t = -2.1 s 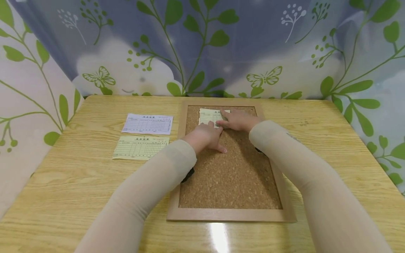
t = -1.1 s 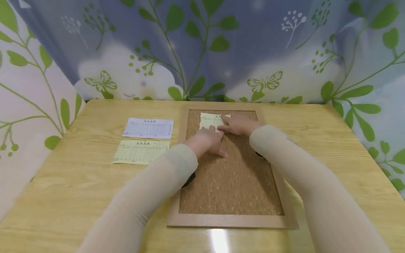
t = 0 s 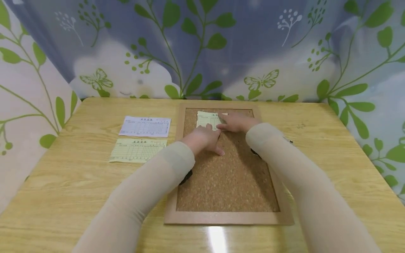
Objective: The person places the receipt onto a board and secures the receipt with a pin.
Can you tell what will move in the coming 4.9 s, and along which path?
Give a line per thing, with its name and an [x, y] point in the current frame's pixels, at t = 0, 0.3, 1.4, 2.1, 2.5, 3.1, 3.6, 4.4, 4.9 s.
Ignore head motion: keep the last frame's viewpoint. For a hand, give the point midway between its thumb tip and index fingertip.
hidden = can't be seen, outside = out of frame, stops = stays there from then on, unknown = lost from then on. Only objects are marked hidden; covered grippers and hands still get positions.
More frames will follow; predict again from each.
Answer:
left hand: [221, 141] [222, 141] [222, 140] [212, 141] [209, 142] [202, 142] [192, 143] [166, 146] [154, 146]

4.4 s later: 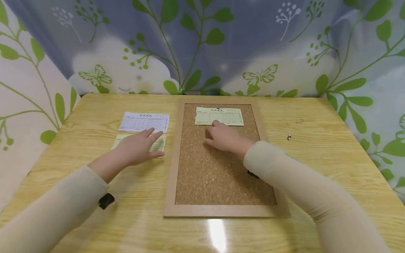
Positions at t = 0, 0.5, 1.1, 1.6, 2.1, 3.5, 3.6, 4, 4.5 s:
left hand: [165, 142] [153, 142] [141, 141] [137, 142] [129, 143] [122, 141] [121, 142] [112, 146] [118, 149]
right hand: [205, 135] [195, 136] [188, 139] [181, 143] [171, 144] [169, 151] [168, 152] [167, 144] [168, 145]

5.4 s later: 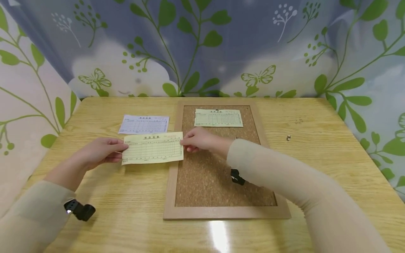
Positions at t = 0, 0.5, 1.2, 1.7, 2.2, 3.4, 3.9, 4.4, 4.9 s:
yellow paper receipt: [153, 148] [163, 148] [171, 146] [177, 144] [184, 142] [200, 139] [206, 139] [214, 138] [219, 140]
left hand: [133, 147] [141, 147] [148, 144] [155, 143] [162, 141] [177, 146] [182, 145] [190, 144] [196, 145]
right hand: [183, 145] [192, 144] [199, 143] [204, 141] [210, 140] [223, 138] [229, 137] [235, 137] [240, 138]

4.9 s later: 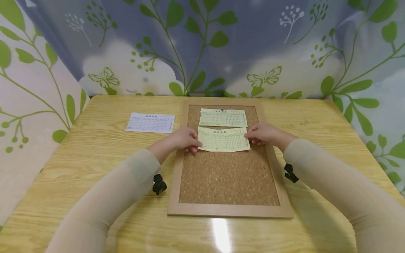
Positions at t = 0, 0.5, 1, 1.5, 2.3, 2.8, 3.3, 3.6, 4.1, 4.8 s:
left hand: [200, 144] [201, 145] [210, 151] unknown
right hand: [244, 138] [247, 138] [247, 138] [248, 140] [254, 140] [262, 140] [275, 140] [284, 139] [295, 138] [289, 141]

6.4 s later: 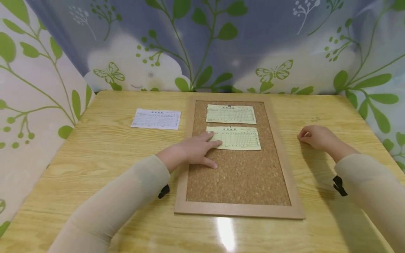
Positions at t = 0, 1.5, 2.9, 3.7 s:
metal thumbtack: [299, 137] [273, 129] [255, 126] [248, 120]
right hand: [294, 138] [270, 129] [254, 126] [246, 120]

